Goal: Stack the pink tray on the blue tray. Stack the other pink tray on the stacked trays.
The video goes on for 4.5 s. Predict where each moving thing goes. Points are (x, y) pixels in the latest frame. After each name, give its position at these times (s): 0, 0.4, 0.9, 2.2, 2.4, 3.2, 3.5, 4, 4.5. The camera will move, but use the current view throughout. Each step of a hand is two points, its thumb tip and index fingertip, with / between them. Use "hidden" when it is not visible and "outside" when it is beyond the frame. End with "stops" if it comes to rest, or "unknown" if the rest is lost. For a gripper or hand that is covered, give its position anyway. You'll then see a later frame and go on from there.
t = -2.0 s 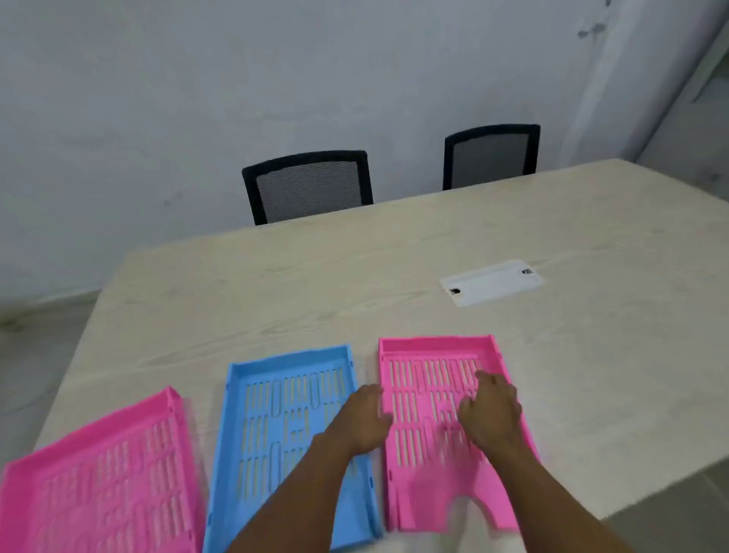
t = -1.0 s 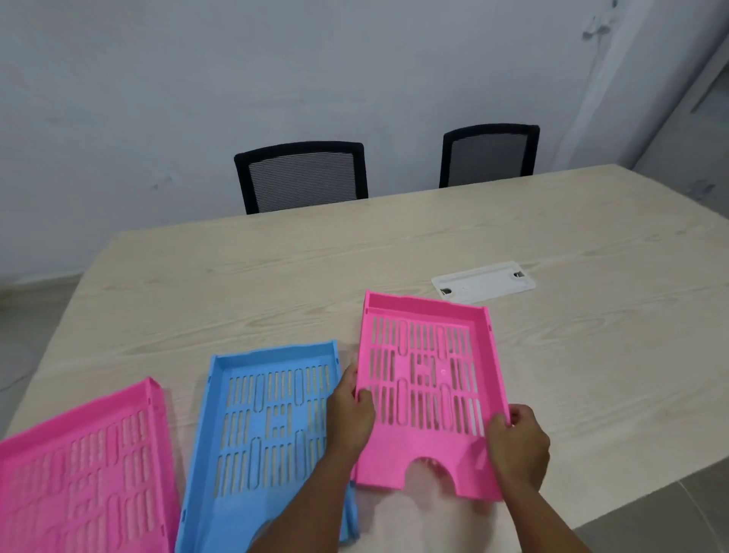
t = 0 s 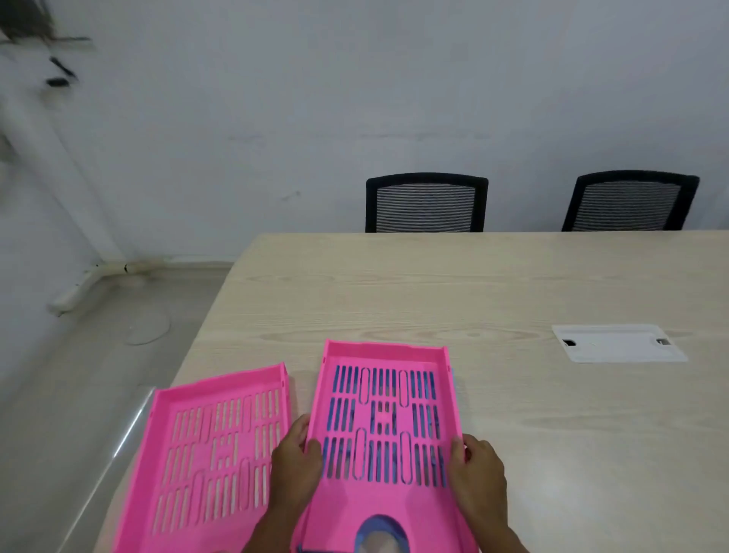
pink slotted tray: (384, 436) (393, 439) (393, 437) (401, 430) stops
pink slotted tray: (216, 463) (216, 463) (216, 463) (216, 463) (216, 463) (216, 463) (212, 475) (196, 464) (251, 396)
left hand: (311, 444)/(306, 412) (318, 443)/(316, 413) (319, 439)/(320, 411) (335, 432)/(336, 415) (326, 427)/(322, 410) (158, 495)/(158, 473) (144, 515)/(118, 492) (95, 522)/(117, 497) (160, 440)/(174, 411)
right hand: (460, 438)/(449, 449) (474, 446)/(462, 462) (474, 448)/(463, 462) (473, 430)/(466, 425) (457, 426)/(460, 404) (273, 446)/(276, 422) (274, 482)/(289, 448) (274, 452)/(267, 446) (329, 397)/(324, 377)

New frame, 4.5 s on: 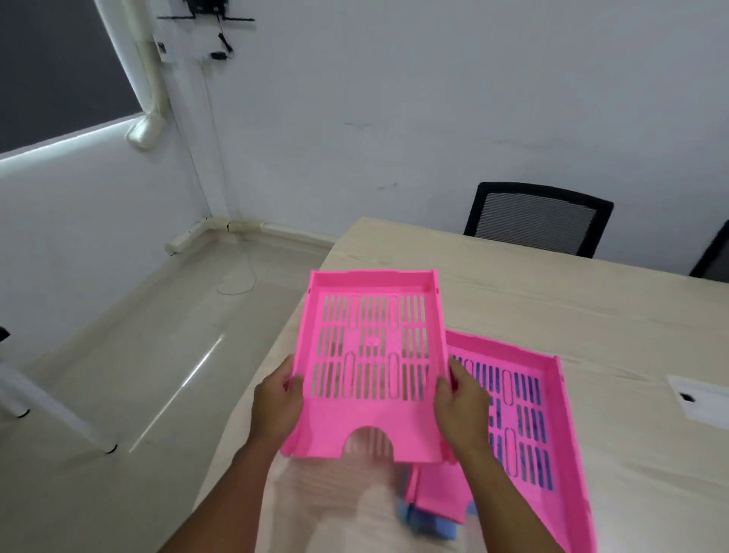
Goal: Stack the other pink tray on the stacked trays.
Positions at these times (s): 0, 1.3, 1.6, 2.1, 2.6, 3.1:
pink slotted tray: (513, 433) (513, 433) (513, 433) (496, 430) (492, 437) (441, 449)
pink slotted tray: (371, 360) (503, 413) (503, 413) (501, 412) (496, 418) (441, 433)
blue slotted tray: (501, 453) (501, 453) (501, 453) (489, 448) (485, 454) (437, 466)
left hand: (296, 377)/(306, 356) (434, 404)/(433, 382) (440, 396)/(435, 384) (451, 389)/(456, 401) (440, 414)/(443, 419) (388, 454)/(386, 451)
right hand: (446, 379)/(441, 360) (595, 443)/(578, 425) (592, 435)/(584, 428) (577, 421)/(544, 430) (567, 429)/(541, 437) (511, 425)/(486, 427)

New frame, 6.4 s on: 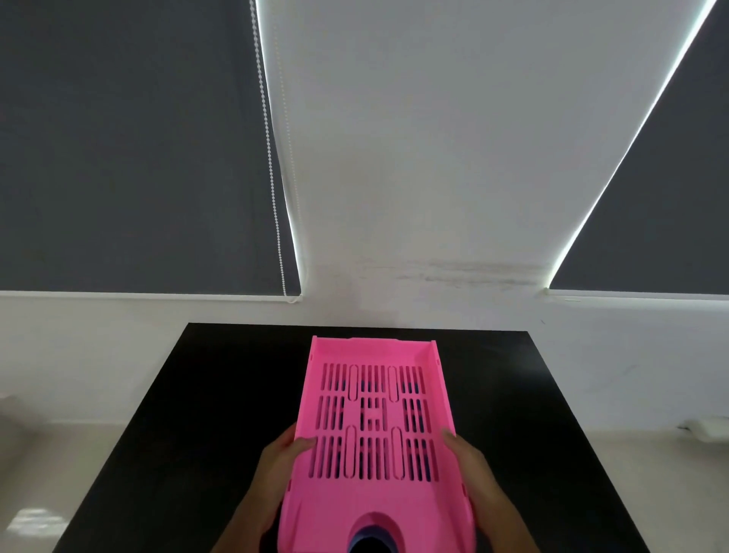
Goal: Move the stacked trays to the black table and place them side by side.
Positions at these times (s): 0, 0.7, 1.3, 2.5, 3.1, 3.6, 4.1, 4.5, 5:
pink slotted tray: hidden (388, 442) (388, 442) (388, 442) (375, 450) (320, 426) (192, 458) (205, 474) (211, 472)
pink slotted tray: (374, 438) (418, 407) (545, 435) (522, 469) stops
left hand: (317, 448)/(322, 429) (358, 393)/(367, 366) (484, 417)/(491, 391) (467, 418)/(458, 392) (311, 455)/(295, 431) (254, 439)/(265, 434) (103, 486)/(128, 471) (122, 499)/(140, 488) (152, 475)/(156, 449)
right hand: (437, 435)/(425, 438) (487, 414)/(479, 394) (635, 450)/(613, 431) (586, 431)/(577, 423) (437, 449)/(434, 431) (392, 427)/(379, 422) (264, 448)/(254, 432) (274, 473)/(270, 454) (302, 442)/(302, 430)

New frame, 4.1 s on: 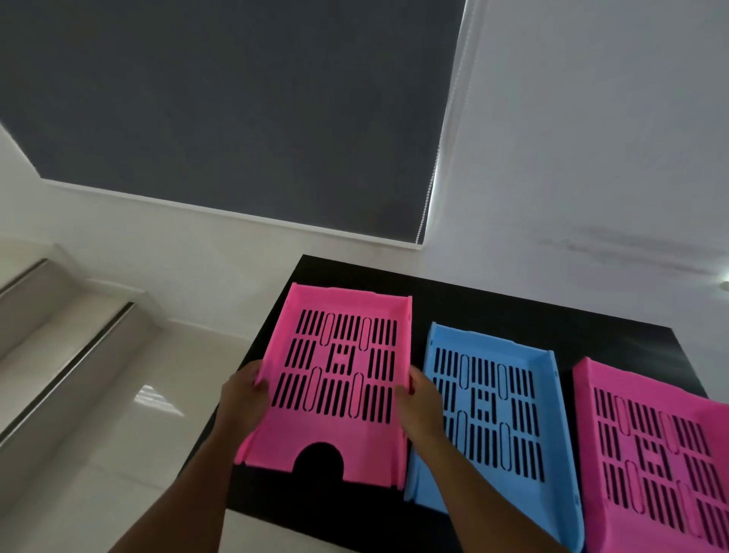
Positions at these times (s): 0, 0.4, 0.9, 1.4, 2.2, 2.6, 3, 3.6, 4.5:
pink slotted tray: (336, 377) (337, 394) (345, 393) (351, 393) (371, 392) (375, 392) (375, 392) (374, 390) (389, 336)
pink slotted tray: (658, 468) (658, 468) (658, 468) (658, 468) (657, 474) (639, 461) (640, 460) (641, 457) (627, 401)
blue slotted tray: (485, 422) (485, 422) (485, 422) (485, 422) (493, 424) (496, 424) (496, 424) (496, 421) (497, 368)
left hand: (261, 382)/(278, 374) (268, 397)/(281, 392) (295, 383)/(296, 361) (426, 402)/(408, 374) (437, 418)/(423, 384) (440, 417)/(426, 383) (441, 416)/(426, 382) (439, 415)/(425, 381) (448, 359)/(435, 333)
right hand: (397, 384)/(388, 368) (396, 409)/(390, 390) (433, 388)/(429, 376) (561, 426)/(566, 419) (574, 465)/(595, 447) (574, 468)/(580, 446) (578, 470)/(577, 458) (581, 466)/(578, 452) (569, 404)/(567, 396)

